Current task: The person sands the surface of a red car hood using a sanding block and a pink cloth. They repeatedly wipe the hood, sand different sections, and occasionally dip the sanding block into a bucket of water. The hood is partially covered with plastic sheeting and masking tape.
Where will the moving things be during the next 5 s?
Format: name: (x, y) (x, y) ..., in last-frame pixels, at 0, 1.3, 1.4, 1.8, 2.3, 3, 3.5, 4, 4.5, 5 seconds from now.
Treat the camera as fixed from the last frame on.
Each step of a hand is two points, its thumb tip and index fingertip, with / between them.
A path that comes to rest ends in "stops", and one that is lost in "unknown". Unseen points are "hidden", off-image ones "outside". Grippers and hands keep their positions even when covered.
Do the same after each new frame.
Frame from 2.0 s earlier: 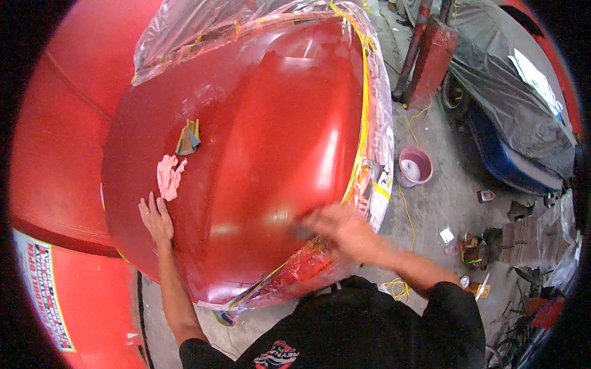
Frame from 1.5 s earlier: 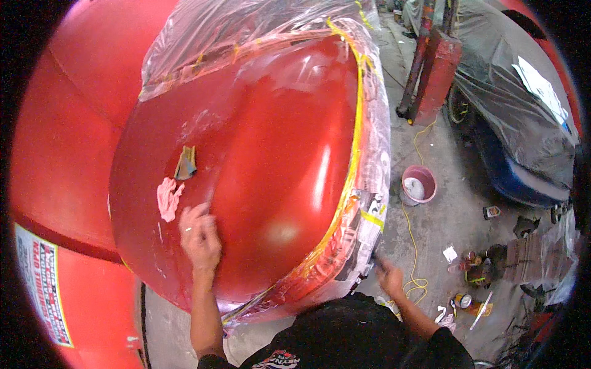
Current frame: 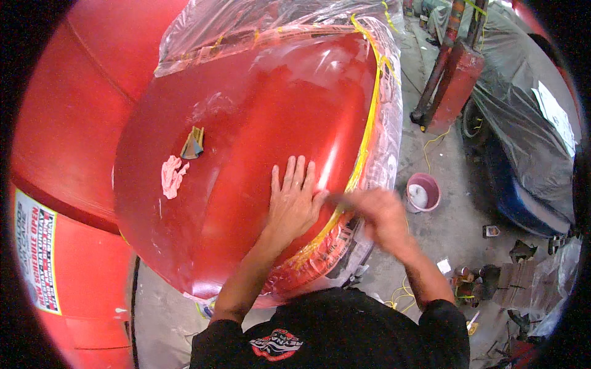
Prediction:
flat dark gray sanding block: (338, 200) (301, 187) (331, 142) (229, 298) (215, 288) (256, 248) (254, 272) (271, 279) (267, 269) (294, 207)
left hand: (322, 194)/(307, 165) (198, 288)/(199, 281) (205, 291)/(205, 285) (194, 295)/(193, 289) (184, 315)/(181, 309) (201, 308)/(193, 301) (229, 298)/(214, 287) (239, 299)/(220, 285) (225, 303)/(205, 293) (222, 311)/(207, 303)
right hand: (365, 212)/(349, 196) (309, 207)/(296, 190) (334, 162)/(327, 145) (248, 302)/(234, 288) (235, 291)/(223, 280) (274, 257)/(263, 243) (274, 277)/(257, 269) (287, 285)/(273, 275) (286, 274)/(275, 262) (300, 214)/(294, 199)

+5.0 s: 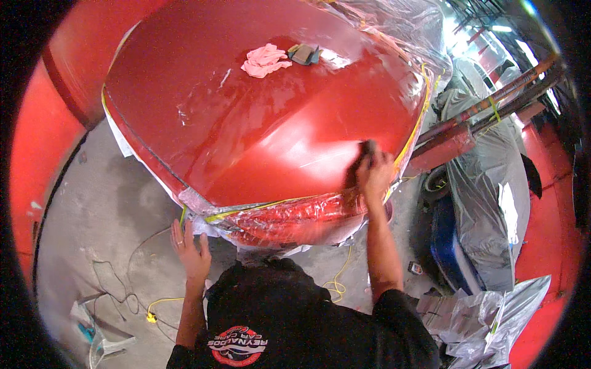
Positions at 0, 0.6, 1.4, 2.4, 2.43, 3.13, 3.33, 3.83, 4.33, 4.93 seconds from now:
flat dark gray sanding block: (368, 151) (302, 196) (343, 209) (204, 81) (209, 79) (212, 83) stops
pink cloth: (265, 60) (265, 60) (265, 60) (265, 60) (265, 60) (281, 64) (284, 69) (278, 64) (284, 68) (289, 70)
yellow and gray sandpaper-wrapped block: (304, 54) (304, 54) (304, 54) hidden hidden (298, 231) (322, 236) (337, 243) (337, 246) (330, 212)
left hand: (204, 235)/(189, 219) (213, 215)/(207, 204) (321, 195)/(324, 166) (205, 84)/(207, 69) (209, 82)/(211, 67) (276, 68)/(281, 62) (277, 72)/(282, 67) (273, 67)/(278, 62) (281, 69)/(285, 64) (286, 71)/(289, 63)
right hand: (367, 159)/(369, 146) (299, 213)/(307, 190) (338, 218)/(355, 201) (284, 51)/(306, 54) (285, 52)/(305, 53) (297, 232)/(303, 222) (320, 238)/(326, 229) (336, 244)/(344, 235) (331, 240)/(352, 235) (320, 216)/(340, 204)

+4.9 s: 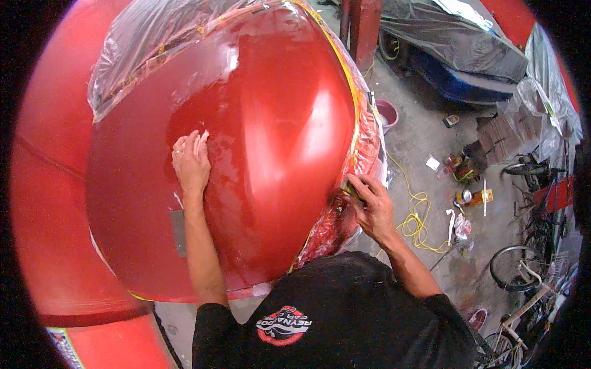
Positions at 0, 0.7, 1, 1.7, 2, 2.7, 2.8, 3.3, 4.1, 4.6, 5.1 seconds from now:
pink cloth: (201, 138) (307, 156) (309, 148) (202, 114) (205, 120) (206, 116) stops
yellow and gray sandpaper-wrapped block: (351, 190) (364, 188) (362, 179) (320, 153) (322, 167) (312, 167) (310, 156) (313, 152) (305, 160) (310, 156) (311, 147)
left hand: (200, 143)/(194, 135) (310, 156)/(310, 146) (313, 146)/(310, 142) (204, 111)/(202, 109) stops
right hand: (348, 200)/(350, 178) (358, 201)/(365, 180) (356, 194)/(363, 172) (330, 168)/(326, 150) (333, 179)/(326, 161) (318, 172)/(313, 153) (317, 167)/(312, 145) (313, 169)/(312, 149) (318, 171)/(308, 151) (323, 178)/(313, 154) (323, 170)/(311, 147)

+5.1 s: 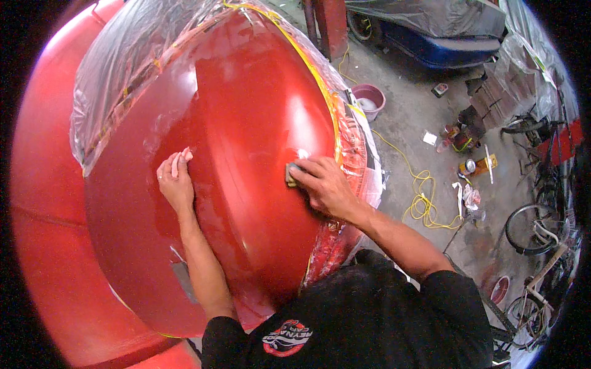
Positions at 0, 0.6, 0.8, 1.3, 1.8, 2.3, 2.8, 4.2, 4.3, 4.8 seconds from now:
yellow and gray sandpaper-wrapped block: (293, 174) (295, 168) (303, 198) (294, 153) (287, 187) (289, 162) (287, 182) (292, 150) (289, 186) (297, 147)
right hand: (312, 191)/(293, 172) (314, 188)/(298, 170) (312, 203)/(297, 187) (301, 177)/(293, 158) (296, 191)/(289, 173) (295, 176)/(289, 159) (299, 185)/(292, 168) (297, 166)/(290, 151) (301, 187)/(289, 172) (305, 168)/(294, 152)

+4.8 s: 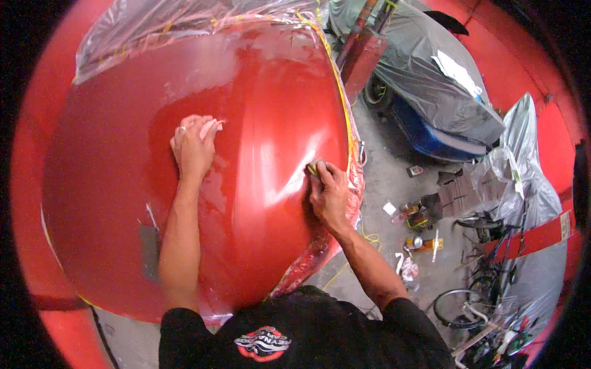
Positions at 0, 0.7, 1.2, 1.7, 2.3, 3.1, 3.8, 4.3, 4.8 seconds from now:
flat dark gray sanding block: (150, 253) (150, 253) (150, 253) (150, 253) (155, 268) (338, 129) (279, 270) (321, 165) (256, 299)
pink cloth: (211, 127) (210, 128) (214, 126) (223, 125) (233, 124) (222, 124) (222, 125) (213, 121) (216, 117)
yellow and gray sandpaper-wrapped block: (315, 169) (311, 164) (298, 200) (193, 144) (137, 190) stops
left hand: (213, 127)/(207, 120) (214, 126)/(207, 119) (218, 125)/(211, 118) (215, 126)/(215, 121) (237, 127)/(235, 128) (226, 126)/(222, 118) (224, 125)/(222, 117) (215, 121)/(213, 114) (218, 117)/(215, 110)
right hand: (310, 190)/(311, 172) (311, 177)/(311, 167) (306, 198)/(304, 187) (196, 161)/(188, 137) (162, 258)/(147, 259) (340, 140)/(337, 126) (293, 275)/(284, 258) (326, 179)/(324, 160) (264, 308)/(255, 294)

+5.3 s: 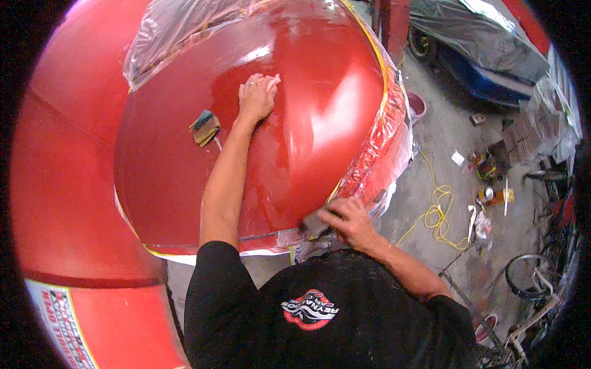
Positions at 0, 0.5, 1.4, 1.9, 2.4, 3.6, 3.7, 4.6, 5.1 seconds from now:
flat dark gray sanding block: (317, 221) (300, 106) (305, 223) (360, 174) (337, 164) (246, 235) (247, 238) (299, 170) (325, 145)
pink cloth: (272, 83) (262, 106) (258, 110) (283, 173) (234, 217) (263, 255) (262, 257) (312, 207) (313, 186)
yellow and gray sandpaper-wrapped block: (204, 128) (204, 128) (204, 128) (204, 128) (204, 128) (204, 128) (204, 128) (302, 153) (329, 130)
left hand: (274, 89)/(272, 79) (262, 111)/(259, 100) (257, 114)/(255, 102) (287, 183)/(293, 165) (244, 216)/(237, 206) (255, 232)/(259, 232) (256, 235)/(260, 236) (292, 183)/(288, 166) (324, 163)/(313, 160)
right hand: (335, 222)/(323, 210) (316, 114)/(309, 103) (320, 233)/(311, 218) (365, 181)/(365, 166) (345, 169)/(349, 147) (236, 184)/(223, 169) (227, 170)/(212, 152) (298, 151)/(292, 143) (344, 131)/(320, 125)

